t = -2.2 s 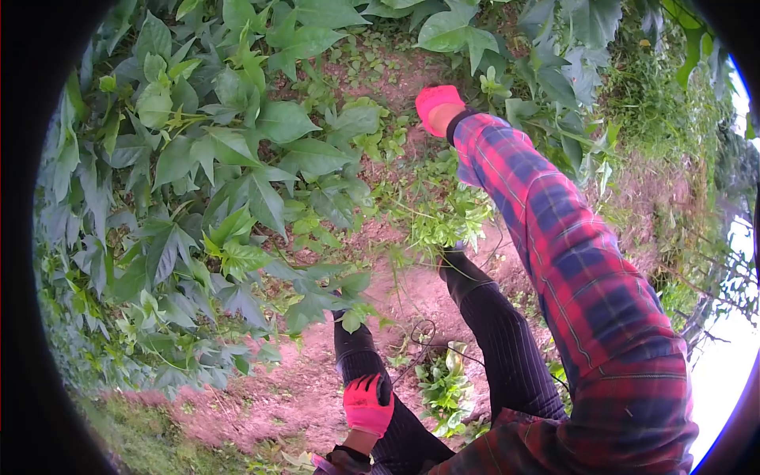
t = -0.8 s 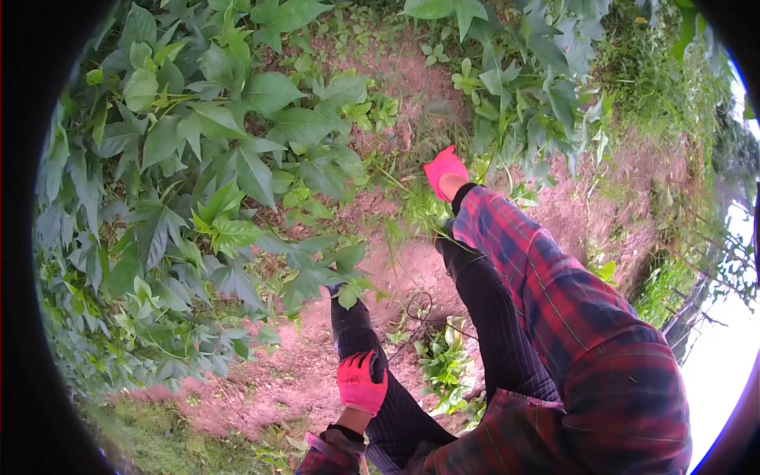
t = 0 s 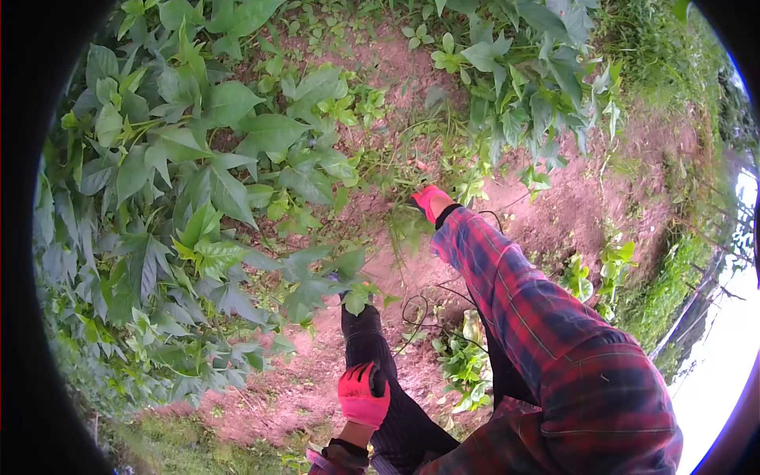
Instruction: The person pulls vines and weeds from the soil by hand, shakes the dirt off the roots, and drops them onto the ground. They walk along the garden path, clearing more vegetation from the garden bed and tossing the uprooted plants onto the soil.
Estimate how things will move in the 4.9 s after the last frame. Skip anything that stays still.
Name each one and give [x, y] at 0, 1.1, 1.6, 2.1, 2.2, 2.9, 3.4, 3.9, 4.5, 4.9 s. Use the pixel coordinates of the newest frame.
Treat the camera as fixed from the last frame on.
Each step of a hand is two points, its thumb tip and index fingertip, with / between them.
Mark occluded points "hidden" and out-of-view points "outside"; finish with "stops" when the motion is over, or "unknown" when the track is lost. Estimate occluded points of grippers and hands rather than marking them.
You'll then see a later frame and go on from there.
bunch of weeds with long grass blades: [416, 176] [396, 140] [361, 76] [429, 42] [419, 52] outside outside [396, 91] [381, 72] [412, 53]
left hand: [385, 383]/[372, 364] [393, 383]/[379, 365] [395, 375]/[380, 357] [398, 372]/[378, 353] [399, 370]/[381, 351] [405, 364]/[388, 347] stops
right hand: [411, 209]/[420, 195] [423, 175]/[400, 155] [368, 76]/[376, 56] [420, 25]/[436, 14] [406, 32]/[420, 24] outside outside [450, 109]/[413, 86] [412, 83]/[404, 73] [460, 76]/[419, 26]

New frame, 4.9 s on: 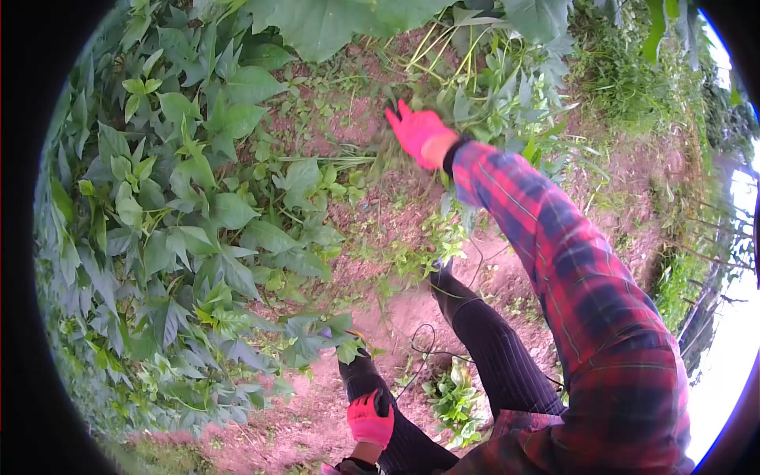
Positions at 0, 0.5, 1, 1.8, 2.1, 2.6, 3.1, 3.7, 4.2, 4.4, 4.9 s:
bunch of weeds with long grass blades: [387, 137] [394, 166] [424, 181] [429, 139] [434, 170] [443, 144] [445, 158] [450, 163] [438, 171] [462, 136] [463, 143]
right hand: [430, 156]/[393, 109] [424, 178]/[418, 169] [455, 202]/[446, 184] [467, 137]/[452, 110] [471, 196]/[455, 169] [476, 164]/[470, 142] [471, 161]/[466, 153] [466, 161]/[473, 158] [482, 184]/[471, 161] [481, 115]/[482, 108] [480, 137]/[480, 132]

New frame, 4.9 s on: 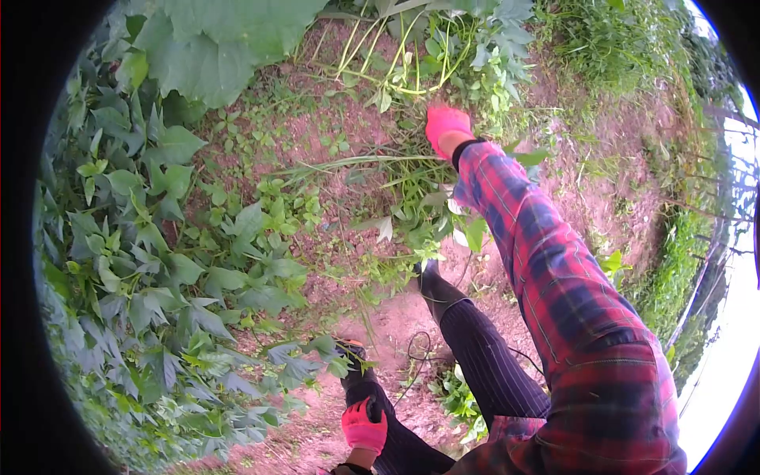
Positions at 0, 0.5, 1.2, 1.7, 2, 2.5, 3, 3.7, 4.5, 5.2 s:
bunch of weeds with long grass blades: [418, 140] [395, 160] [392, 139] [389, 140] [387, 140] [402, 156] [445, 124] [434, 133] [523, 221] [555, 257]
left hand: [384, 412]/[369, 398] [385, 410]/[373, 399] [380, 415]/[368, 403] [372, 415]/[362, 402] [371, 413]/[362, 401] [374, 412]/[363, 399] [369, 398]/[362, 397] [364, 404]/[358, 401] [382, 417]/[372, 402] [379, 418]/[368, 405]
right hand: [436, 131]/[435, 125] [431, 168]/[426, 149] [433, 145]/[427, 125] [429, 121]/[424, 114] [422, 122]/[417, 114] [450, 165]/[438, 144] [473, 119]/[474, 101] [481, 134]/[463, 110] [547, 234]/[553, 219] [588, 267]/[614, 260]

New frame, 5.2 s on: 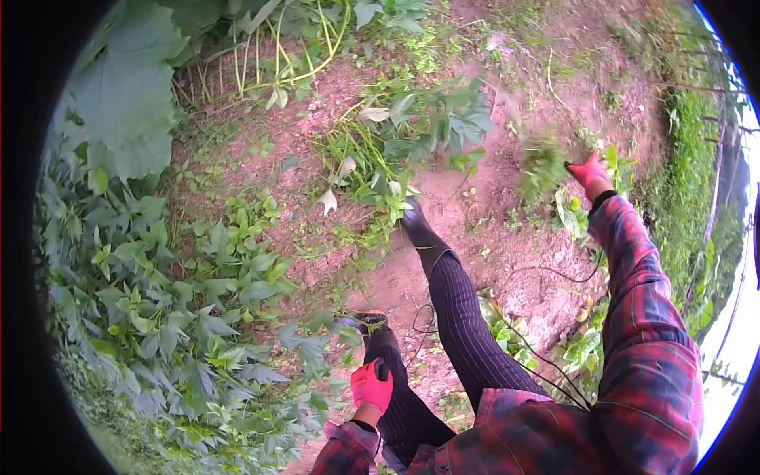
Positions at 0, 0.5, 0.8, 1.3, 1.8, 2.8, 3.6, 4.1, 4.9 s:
bunch of weeds with long grass blades: [541, 166] [527, 158] [518, 154] [504, 146] stops
leafy sweet potato vine: [398, 137] [374, 139] [349, 173] [335, 119] [354, 118] stops
left hand: [389, 372]/[377, 362] [393, 371]/[379, 358] [399, 371]/[384, 359] [398, 368]/[384, 359] [399, 372]/[385, 363] [380, 381]/[368, 369] [385, 377]/[371, 366] [386, 380]/[374, 370] [396, 391]/[383, 384]
right hand: [571, 166]/[599, 150] [386, 119]/[382, 93] [397, 177]/[407, 165] [328, 33]/[299, 16] [637, 159]/[649, 147] [368, 188]/[381, 184] [378, 171]/[378, 165] [480, 152]/[479, 134] [209, 270]/[201, 255]

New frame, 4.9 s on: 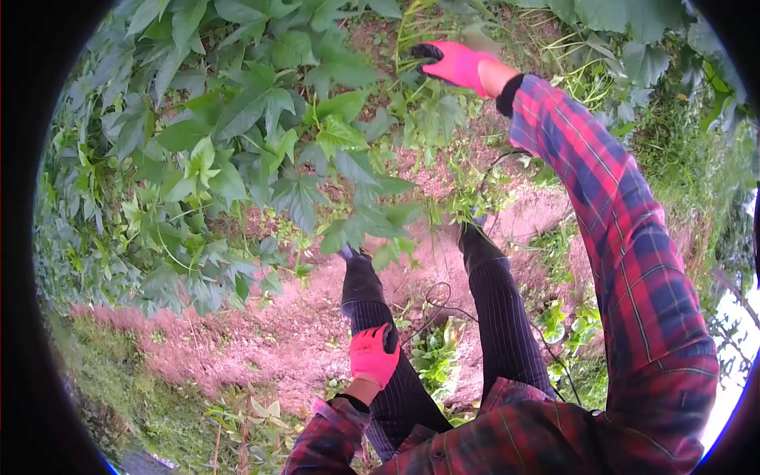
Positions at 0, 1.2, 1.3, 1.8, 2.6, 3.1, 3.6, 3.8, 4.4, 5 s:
small handful of weeds: hidden [439, 162] [453, 125] [454, 101] [470, 126] [477, 77] [500, 38] [505, 48] [463, 14] [580, 196]
left hand: [395, 343]/[386, 326] [396, 342]/[386, 323] [396, 341]/[385, 323] [393, 341]/[383, 322] [396, 338]/[385, 319] [400, 335]/[390, 316] [398, 329]/[389, 309] [398, 325]/[390, 304] [389, 323]/[379, 302] [398, 333]/[390, 316]
right hand: [419, 68]/[413, 51] [450, 184]/[448, 169] [463, 160]/[457, 151] [461, 131]/[455, 121] [477, 153]/[467, 137] [475, 103]/[477, 79] [514, 67]/[508, 49] [511, 73]/[506, 64] [454, 21]/[458, 16] [584, 217]/[592, 209]

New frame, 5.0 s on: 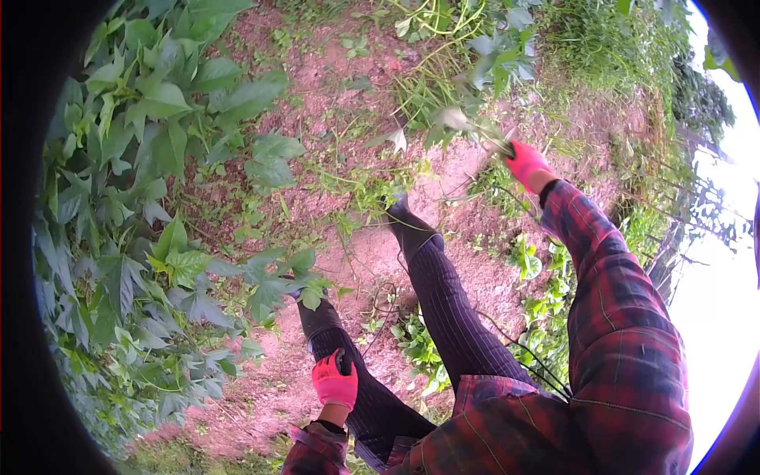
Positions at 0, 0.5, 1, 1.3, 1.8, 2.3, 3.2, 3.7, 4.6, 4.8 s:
light green weed clump: [370, 190] [370, 190] [370, 190] [377, 192] [372, 193] [367, 186] [382, 178] hidden hidden hidden
left hand: [353, 364]/[340, 351] [355, 363]/[340, 351] [346, 374]/[332, 360] [341, 370]/[328, 356] [339, 368]/[328, 353] [336, 367]/[326, 352] [344, 370]/[330, 358] [348, 370]/[333, 358] [343, 373]/[327, 361] [338, 374]/[321, 362]
right hand: [502, 162]/[510, 147] [408, 181]/[405, 163] [333, 218]/[338, 214] [385, 177]/[396, 165] [382, 184]/[387, 182] [365, 218]/[371, 216] [380, 182]/[377, 178] [340, 92]/[343, 77] [282, 179]/[263, 163] [209, 166]/[182, 157]

